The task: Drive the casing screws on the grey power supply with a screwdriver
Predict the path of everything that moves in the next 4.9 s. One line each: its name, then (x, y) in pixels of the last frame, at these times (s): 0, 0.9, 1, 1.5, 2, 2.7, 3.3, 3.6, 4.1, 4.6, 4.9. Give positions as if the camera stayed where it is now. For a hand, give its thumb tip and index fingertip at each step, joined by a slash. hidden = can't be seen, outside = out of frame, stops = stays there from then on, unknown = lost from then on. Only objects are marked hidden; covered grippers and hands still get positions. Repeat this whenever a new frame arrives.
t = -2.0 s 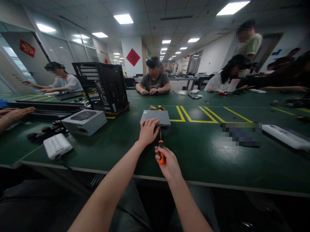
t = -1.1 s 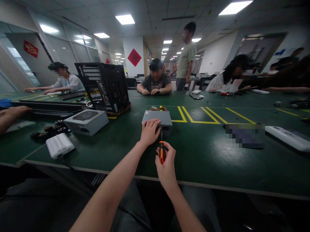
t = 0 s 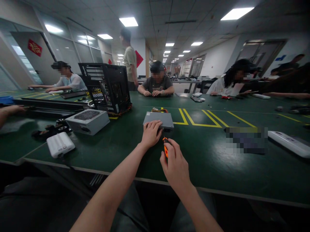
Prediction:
orange and black screwdriver: (166, 146) (171, 146) (169, 147) (169, 147) (172, 146) (171, 147) (168, 149) (170, 147) (168, 147) (167, 147) (171, 141)
right hand: (164, 152)/(164, 143) (167, 150)/(170, 145) (167, 152)/(169, 145) (165, 153)/(167, 147) (171, 151)/(172, 146) (169, 153)/(170, 147) (167, 155)/(168, 148) (168, 152)/(170, 149) (169, 153)/(166, 146) (167, 153)/(165, 144) (168, 147)/(169, 141)

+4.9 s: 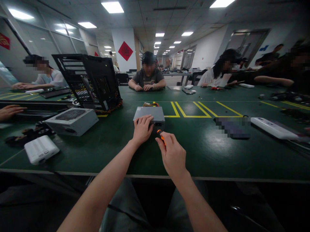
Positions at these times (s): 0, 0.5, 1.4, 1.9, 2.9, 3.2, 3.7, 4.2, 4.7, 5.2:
orange and black screwdriver: (161, 135) (163, 135) (177, 136) (186, 137) (180, 144) (175, 146) stops
left hand: (153, 125)/(154, 118) (152, 125)/(154, 118) (152, 125)/(154, 117) (166, 137)/(170, 134) (154, 138)/(158, 131) (154, 140)/(158, 133) (155, 139)/(157, 138) stops
right hand: (158, 141)/(159, 135) (160, 140)/(162, 134) (180, 141)/(181, 136) (190, 142)/(191, 138) (186, 145)/(184, 143) (180, 146)/(179, 145) stops

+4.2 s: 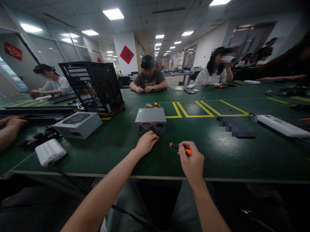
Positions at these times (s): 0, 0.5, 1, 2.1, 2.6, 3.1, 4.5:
orange and black screwdriver: (176, 148) (176, 147) (176, 146) (157, 142) (159, 141) (162, 143) (156, 147)
left hand: (157, 140)/(159, 140) (157, 140)/(159, 140) (157, 140)/(159, 140) (150, 129)/(153, 125) (150, 129)/(153, 126) (151, 130)/(154, 127) (152, 131)/(155, 127)
right hand: (182, 146)/(181, 146) (181, 146)/(180, 145) (181, 146)/(180, 145) (158, 151)/(151, 142) (157, 147)/(158, 141) (161, 146)/(163, 142) (158, 144)/(154, 143)

